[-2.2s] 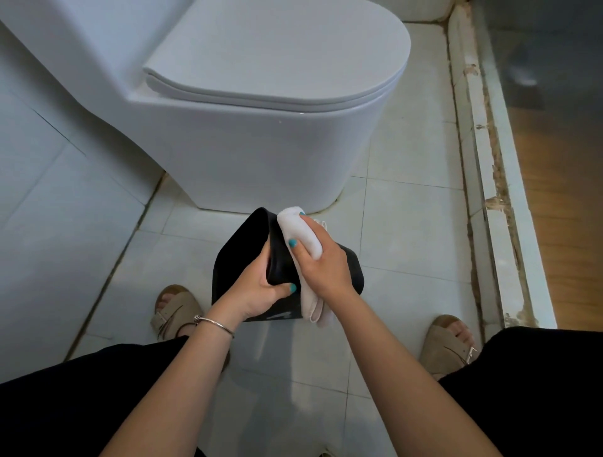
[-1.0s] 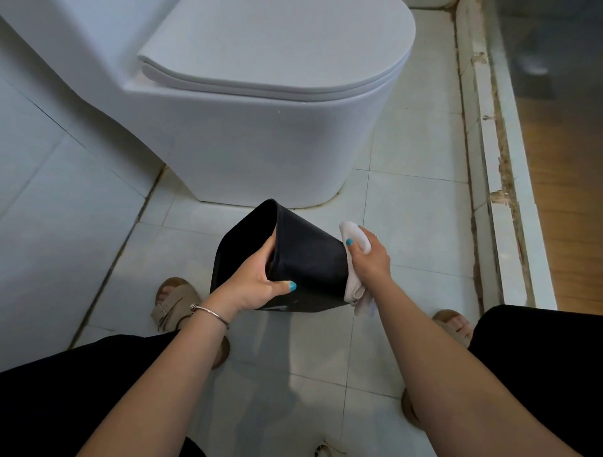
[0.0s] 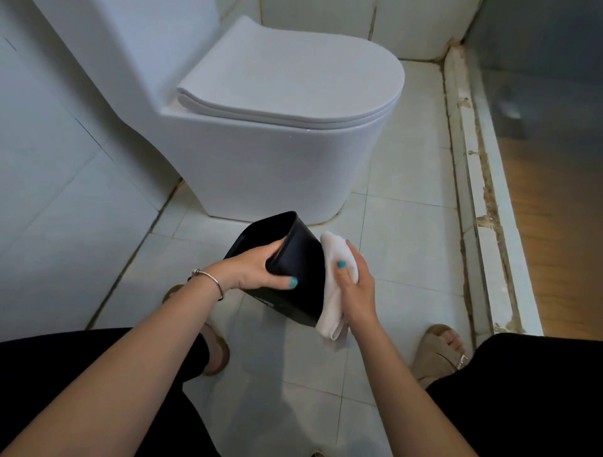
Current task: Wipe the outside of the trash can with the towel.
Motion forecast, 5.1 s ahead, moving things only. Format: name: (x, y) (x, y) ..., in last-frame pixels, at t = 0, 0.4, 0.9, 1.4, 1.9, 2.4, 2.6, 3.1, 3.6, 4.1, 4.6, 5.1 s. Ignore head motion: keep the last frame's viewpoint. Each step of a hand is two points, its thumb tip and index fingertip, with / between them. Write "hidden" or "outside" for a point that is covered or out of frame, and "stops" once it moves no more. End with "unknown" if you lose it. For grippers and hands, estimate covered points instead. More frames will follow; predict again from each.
black trash can: (286, 269) (282, 273) (282, 281) (280, 293) (303, 271) (307, 278) (305, 281) (299, 287) (299, 288) (300, 284) (298, 276) (300, 279)
white folded towel: (334, 285) (328, 295) (331, 312) (334, 323) (354, 313) (374, 311) (363, 331) (353, 335) (348, 334) (343, 310) (339, 312) (326, 298)
left hand: (296, 282)/(300, 250) (311, 235)/(285, 216) (302, 242)/(282, 207) (296, 256)/(268, 224) (302, 267)/(285, 218) (306, 285)/(300, 235) (303, 291)/(297, 239) (315, 298)/(294, 244) (310, 288)/(291, 239) (296, 259)/(292, 238) (319, 285)/(298, 231) (303, 259)/(296, 231)
right hand: (338, 260)/(346, 242) (331, 272)/(339, 251) (331, 285)/(339, 265) (331, 298)/(338, 275) (351, 291)/(359, 267) (382, 286)/(391, 268) (369, 303)/(376, 287) (361, 307)/(365, 293) (356, 307)/(362, 292) (350, 289)/(360, 275) (341, 285)/(356, 272) (325, 276)/(331, 258)

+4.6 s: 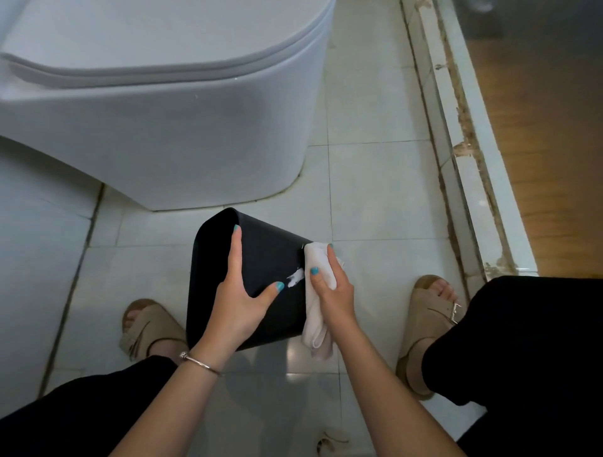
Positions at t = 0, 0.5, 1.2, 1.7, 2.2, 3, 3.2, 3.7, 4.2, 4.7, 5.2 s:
black trash can: (253, 280) (256, 282) (256, 283) (251, 283) (254, 281) (256, 280) (256, 280) (261, 279) (255, 286) (262, 274) (260, 270)
white folded towel: (317, 296) (295, 292) (290, 291) (282, 287) (284, 275) (307, 278) (276, 271) (304, 291) (281, 287) (268, 293) (313, 295)
left hand: (282, 282)/(238, 224) (253, 257)/(237, 224) (247, 260)/(233, 227) (234, 259)/(223, 227) (251, 260)/(235, 227) (257, 261)/(237, 225) (264, 263)/(240, 223) (258, 254)/(244, 222) (241, 262)/(222, 232) (249, 234)/(243, 213) (254, 243)/(240, 216)
right hand: (312, 266)/(328, 245) (287, 269)/(292, 242) (282, 263)/(288, 235) (268, 265)/(276, 234) (273, 249)/(280, 220) (303, 248)/(313, 227) (265, 247)/(268, 216) (297, 273)/(307, 244) (269, 269)/(275, 236) (258, 268)/(268, 232) (308, 268)/(316, 242)

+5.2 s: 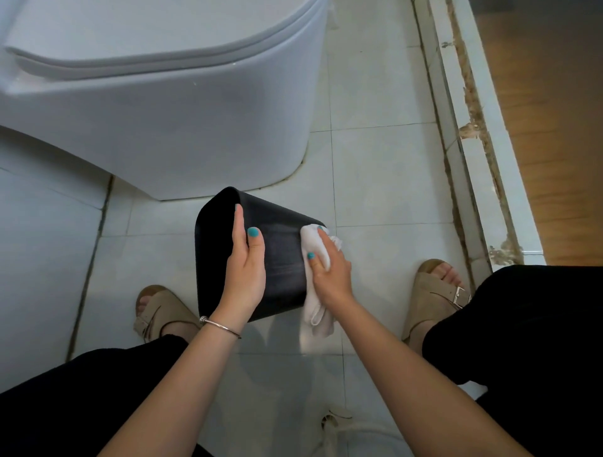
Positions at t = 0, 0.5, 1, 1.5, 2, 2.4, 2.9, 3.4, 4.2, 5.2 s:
black trash can: (262, 254) (261, 250) (260, 250) (266, 244) (264, 243) (259, 244) (256, 251) (253, 254) (252, 254) (249, 260)
white folded towel: (316, 279) (302, 260) (291, 236) (334, 249) (290, 209) (319, 239) (284, 241) (275, 253) (293, 266) (307, 271)
left hand: (255, 228)/(242, 202) (262, 227)/(244, 196) (278, 226)/(253, 195) (292, 225)/(272, 193) (281, 224)/(266, 192) (267, 225)/(250, 193) (259, 228)/(242, 198) (235, 223)/(233, 201) (234, 222)/(233, 200) (220, 234)/(212, 212)
right hand: (310, 253)/(318, 228) (295, 236)/(305, 209) (275, 207)/(283, 180) (330, 223)/(335, 209) (272, 180)/(269, 159) (311, 211)/(314, 195) (273, 208)/(281, 184) (266, 227)/(274, 200) (297, 232)/(303, 214) (307, 249)/(307, 226)

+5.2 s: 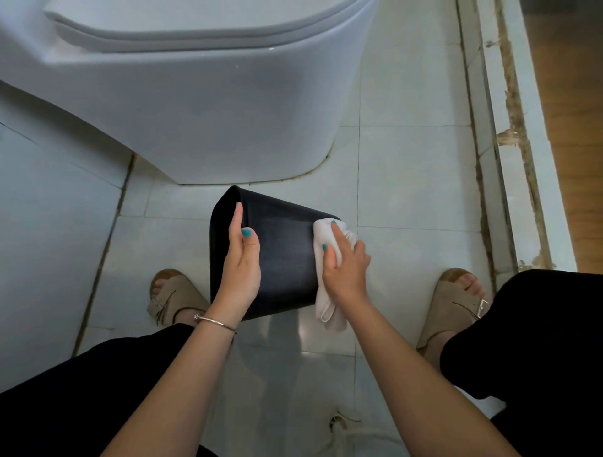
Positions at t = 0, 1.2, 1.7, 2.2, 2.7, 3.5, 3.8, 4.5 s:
black trash can: (275, 253) (276, 246) (281, 242) (281, 243) (277, 244) (280, 244) (280, 246) (283, 252)
white folded towel: (329, 269) (296, 222) (344, 239) (336, 233) (314, 223) (324, 250) (301, 250) (299, 263)
left hand: (249, 225)/(241, 202) (283, 218)/(270, 190) (289, 216)/(277, 187) (307, 219)/(291, 187) (302, 219)/(286, 187) (293, 217)/(281, 187) (287, 217)/(281, 189) (278, 218)/(272, 195)
right hand: (331, 247)/(333, 223) (284, 181)/(281, 164) (337, 207)/(338, 196) (329, 193)/(331, 187) (298, 196)/(309, 171) (323, 218)/(336, 199) (293, 221)/(304, 197) (284, 231)/(299, 207)

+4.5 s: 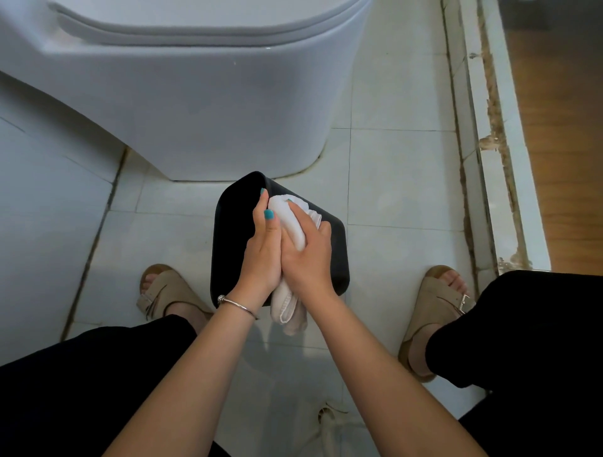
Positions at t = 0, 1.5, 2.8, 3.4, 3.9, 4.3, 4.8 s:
white folded towel: (291, 254) (348, 269) (293, 229) (321, 231) (322, 231) (286, 200) (308, 194)
left hand: (272, 209)/(266, 189) (277, 207)/(274, 183) (273, 205)/(280, 185) (274, 210)/(268, 183) (267, 213)/(258, 185) (290, 212)/(277, 181) (308, 210)/(303, 178)
right hand: (277, 223)/(292, 201) (357, 244)/(368, 232) (284, 215)/(298, 186) (322, 212)/(333, 191) (326, 207)/(331, 190) (282, 173)/(285, 148) (298, 184)/(321, 153)

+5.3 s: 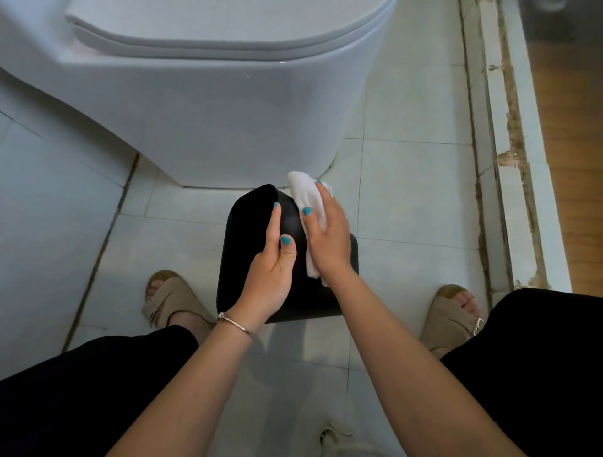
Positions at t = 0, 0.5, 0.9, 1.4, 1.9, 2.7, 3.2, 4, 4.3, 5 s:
white folded towel: (310, 221) (350, 238) (336, 235) (297, 246) (306, 250) (319, 252) (348, 250) (358, 255) (406, 267) (390, 288)
left hand: (289, 233)/(278, 200) (296, 233)/(284, 199) (301, 232)/(285, 197) (277, 221)/(289, 204) (286, 218)/(303, 215) (267, 230)/(266, 205) (279, 227)/(272, 201) (301, 235)/(282, 197) (295, 235)/(291, 201) (290, 231)/(289, 223)
right hand: (308, 206)/(318, 182) (352, 220)/(361, 209) (341, 222)/(350, 204) (300, 245)/(313, 218) (303, 255)/(318, 223) (321, 251)/(328, 227) (351, 242)/(360, 223) (377, 240)/(383, 220) (427, 256)/(438, 237) (409, 277)/(414, 256)

